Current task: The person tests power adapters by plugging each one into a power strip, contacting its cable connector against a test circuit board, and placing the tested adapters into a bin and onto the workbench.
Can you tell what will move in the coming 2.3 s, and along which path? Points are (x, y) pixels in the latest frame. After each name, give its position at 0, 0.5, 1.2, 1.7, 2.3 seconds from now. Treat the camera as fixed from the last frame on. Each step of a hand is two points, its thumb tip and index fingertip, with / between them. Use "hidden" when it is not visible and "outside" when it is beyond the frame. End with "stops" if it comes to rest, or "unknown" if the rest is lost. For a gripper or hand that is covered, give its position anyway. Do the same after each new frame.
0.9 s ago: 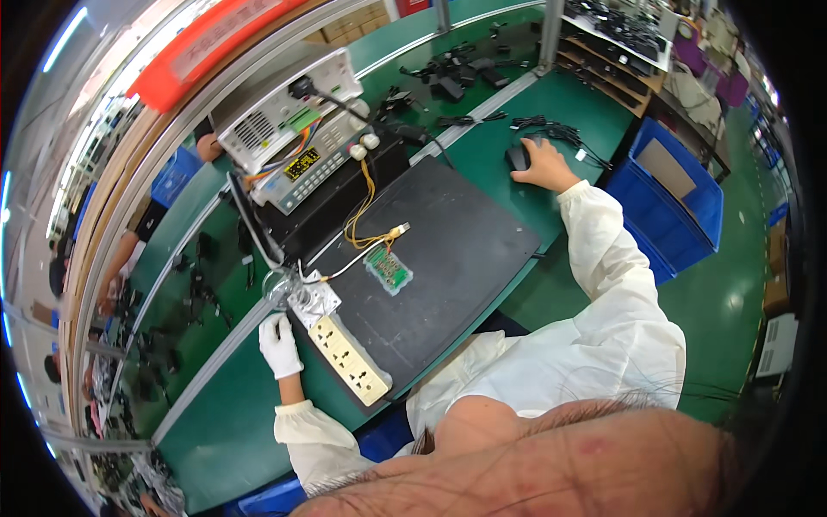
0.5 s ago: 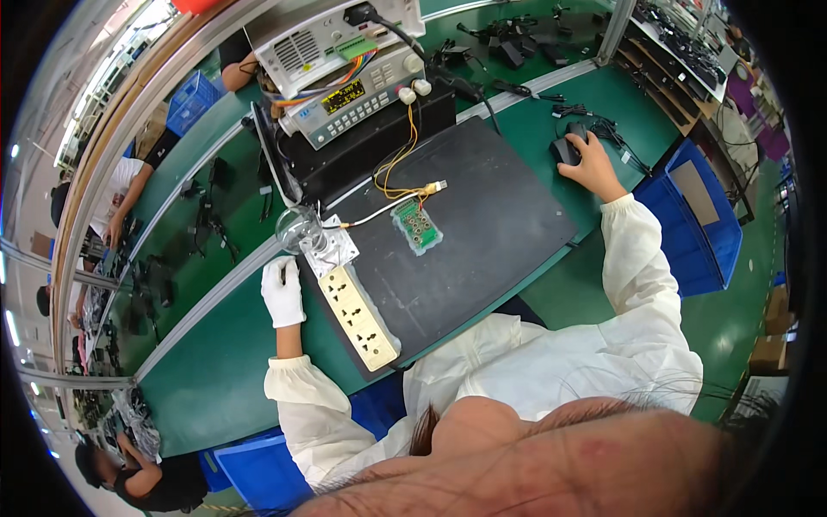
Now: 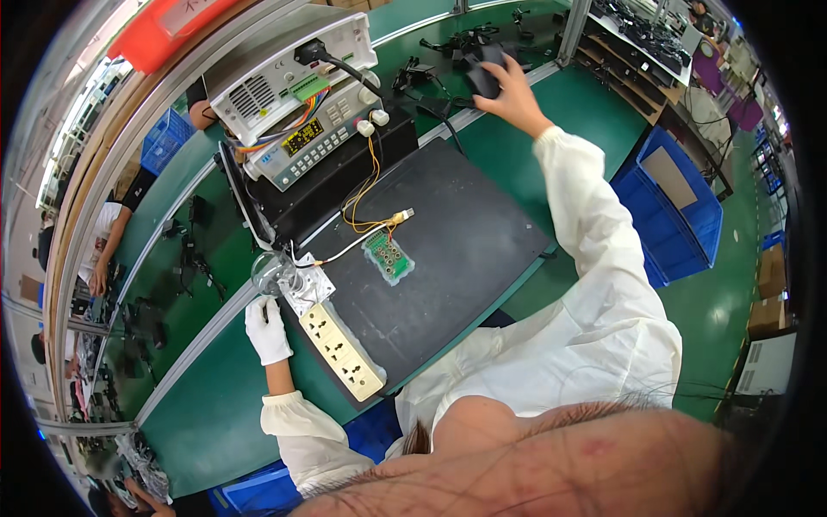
bunch of black power adapters with cables: (486, 75) (411, 97) (408, 90) stops
black power adapter with cable: (189, 252) (189, 252) (189, 252) (189, 252) (288, 357)
left hand: (273, 301)/(271, 299) (271, 305)/(271, 301) (240, 267)/(230, 261) (207, 306)/(202, 296) (387, 400)/(399, 386)
right hand: (479, 98)/(486, 63) (416, 115)/(402, 94) (505, 213)/(495, 203) (512, 212)/(504, 208) (374, 347)/(349, 373)

